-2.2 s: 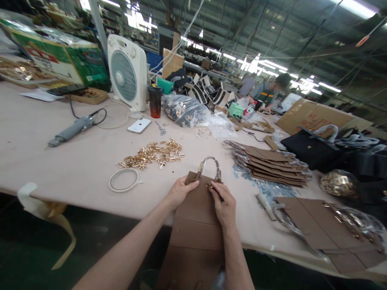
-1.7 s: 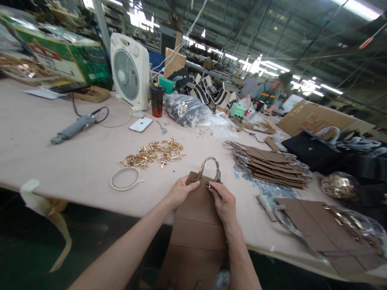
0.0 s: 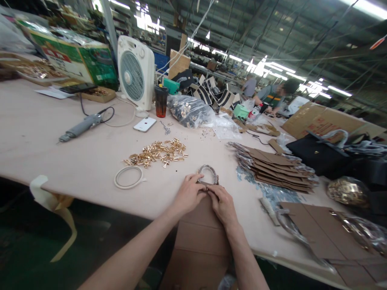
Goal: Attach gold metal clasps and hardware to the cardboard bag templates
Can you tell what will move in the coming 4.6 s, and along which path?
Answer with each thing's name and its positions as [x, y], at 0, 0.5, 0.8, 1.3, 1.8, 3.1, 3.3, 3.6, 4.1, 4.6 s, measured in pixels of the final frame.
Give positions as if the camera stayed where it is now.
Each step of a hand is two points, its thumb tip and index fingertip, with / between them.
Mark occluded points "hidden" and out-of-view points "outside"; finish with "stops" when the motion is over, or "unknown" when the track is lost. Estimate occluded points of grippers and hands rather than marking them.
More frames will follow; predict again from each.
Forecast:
brown bag template with handle: [201, 234] [201, 233] [201, 232] [200, 231] [200, 230] [190, 226] [188, 225] [189, 225] [189, 227] [194, 230]
gold metal clasp: hidden hidden hidden hidden hidden hidden hidden [176, 157] [185, 150] [204, 181]
left hand: [205, 194]/[209, 191] [201, 192]/[201, 176] [201, 185]/[199, 184] stops
right hand: [211, 192]/[206, 188] [211, 192]/[205, 187] [211, 192]/[205, 187] [213, 193]/[204, 186] [214, 195]/[204, 186] [164, 166]/[159, 163] [165, 165]/[161, 162] [177, 161]/[173, 158] [184, 149]/[184, 149] [206, 186]/[204, 179]

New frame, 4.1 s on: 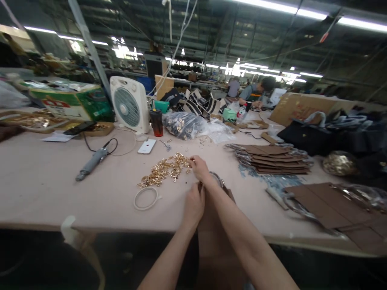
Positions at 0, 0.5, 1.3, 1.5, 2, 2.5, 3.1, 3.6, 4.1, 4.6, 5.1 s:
brown bag template with handle: [212, 230] [217, 230] [215, 236] [216, 236] [216, 237] [212, 225] [218, 235] [221, 235] [217, 235] stops
gold metal clasp: [190, 162] [214, 185] [210, 191] [210, 192] [206, 191] hidden hidden hidden hidden hidden hidden
gold metal clasp: hidden hidden hidden hidden hidden hidden [196, 163] [244, 192] [232, 196] [234, 192] [231, 192]
left hand: [204, 189]/[204, 187] [199, 186]/[197, 183] [203, 190]/[203, 185] [203, 190]/[204, 185] [204, 191]/[206, 187] unknown
right hand: [190, 162]/[189, 161] [217, 189]/[214, 184] [212, 195]/[210, 191] [211, 194]/[210, 190] [208, 193]/[207, 192] [209, 183]/[207, 179] [197, 165]/[196, 165] [247, 194]/[245, 190] [233, 197]/[232, 195] [234, 193]/[234, 195] [233, 194]/[232, 191]

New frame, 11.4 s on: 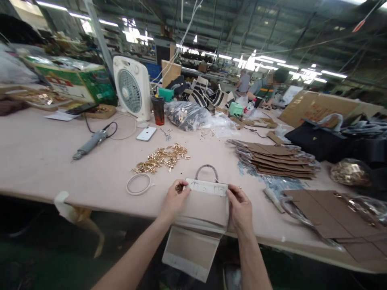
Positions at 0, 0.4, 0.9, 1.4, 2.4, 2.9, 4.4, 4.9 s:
brown bag template with handle: [201, 222] [197, 224] [196, 224] [196, 226] [193, 226] [195, 215] hidden [195, 221]
left hand: [189, 188]/[187, 186] [200, 196]/[206, 190] [201, 196]/[204, 189] [201, 197]/[201, 187] [216, 200]/[215, 191] [218, 197]/[214, 195] unknown
right hand: [228, 191]/[229, 186] [221, 191]/[216, 186] [208, 195]/[203, 187] [207, 199]/[205, 188] [217, 191]/[212, 186] [217, 194]/[215, 188] [161, 168]/[155, 166] [159, 169]/[151, 163]

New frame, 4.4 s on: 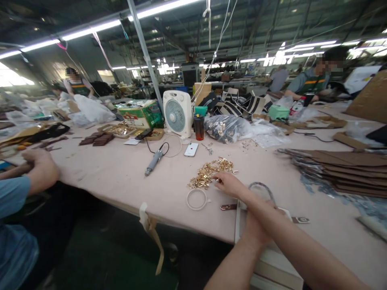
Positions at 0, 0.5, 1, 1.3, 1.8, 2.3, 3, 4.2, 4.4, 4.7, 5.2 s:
brown bag template with handle: hidden [268, 249] [278, 238] [284, 239] [282, 236] [275, 253] [270, 250] [266, 252] stops
small silver backing plate: hidden hidden hidden hidden hidden [386, 196] [292, 208] [266, 207] stops
right hand: [218, 184]/[212, 182] [215, 184]/[207, 178] [242, 169]/[242, 160] [349, 183]/[352, 176] [384, 207]/outside [379, 195]/[377, 196] [297, 207]/[291, 205] [269, 207]/[268, 208] [271, 209]/[270, 211] [275, 214]/[272, 215] [273, 210]/[271, 212]

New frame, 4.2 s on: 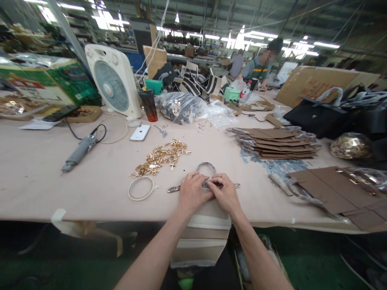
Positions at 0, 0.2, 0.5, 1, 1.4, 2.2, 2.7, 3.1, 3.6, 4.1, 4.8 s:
brown bag template with handle: [203, 223] [203, 223] [203, 223] [203, 222] [206, 219] [210, 220] stops
small silver backing plate: hidden hidden hidden hidden hidden [262, 160] [252, 165] [227, 184] [222, 184] [225, 185] [224, 188]
left hand: [212, 189]/[210, 179] [212, 190]/[210, 179] [212, 192]/[211, 180] [210, 189]/[210, 180] [206, 187]/[211, 180] [216, 194]/[211, 179] [224, 195]/[224, 185] [227, 195]/[223, 186] [229, 193]/[222, 183] [225, 192]/[223, 183] [224, 195]/[224, 183]
right hand: [209, 183]/[208, 184] [210, 184]/[209, 186] [212, 188]/[209, 190] [211, 185]/[209, 187] [210, 186]/[208, 183] [259, 161]/[258, 162] [251, 165]/[250, 164] [229, 185]/[227, 182] [224, 187]/[222, 184] [229, 185]/[227, 183] [248, 160]/[247, 161]

